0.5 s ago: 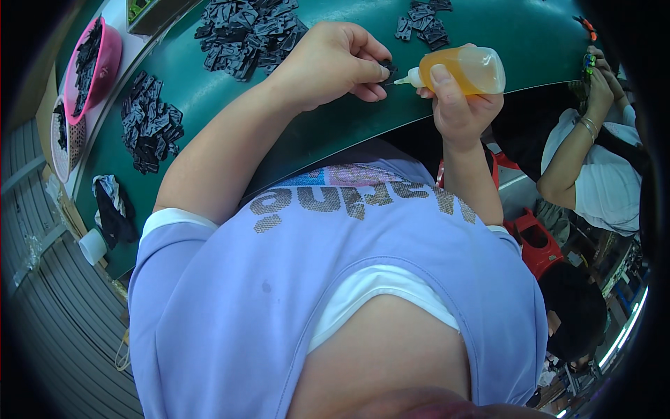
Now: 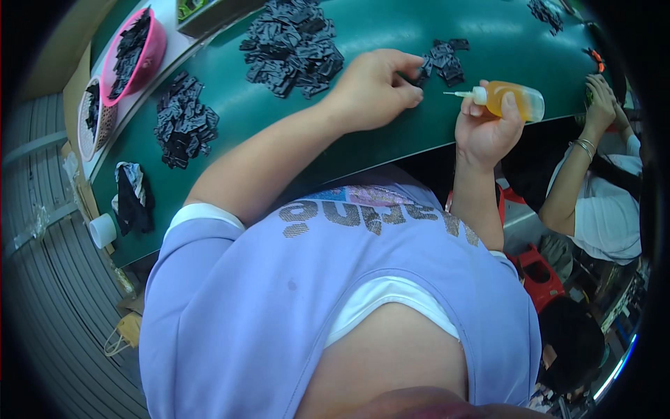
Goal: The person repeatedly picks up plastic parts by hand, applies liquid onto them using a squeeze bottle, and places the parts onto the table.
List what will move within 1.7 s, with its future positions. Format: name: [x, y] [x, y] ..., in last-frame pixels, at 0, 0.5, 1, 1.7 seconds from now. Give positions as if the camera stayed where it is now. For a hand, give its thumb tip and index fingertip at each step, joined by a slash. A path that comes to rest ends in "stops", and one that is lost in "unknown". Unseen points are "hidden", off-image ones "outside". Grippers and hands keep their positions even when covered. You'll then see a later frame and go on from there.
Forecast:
small black plastic part: [415, 78] [435, 76] stops
small black plastic part: hidden hidden [331, 18] [405, 96]
left hand: [414, 90]/[418, 70] [337, 34]/[317, 27] [334, 25]/[318, 14] [405, 96]/[409, 88]
right hand: [507, 97]/[501, 84] [499, 91]/[495, 81] [492, 90]/[491, 78] [489, 95]/[488, 87]

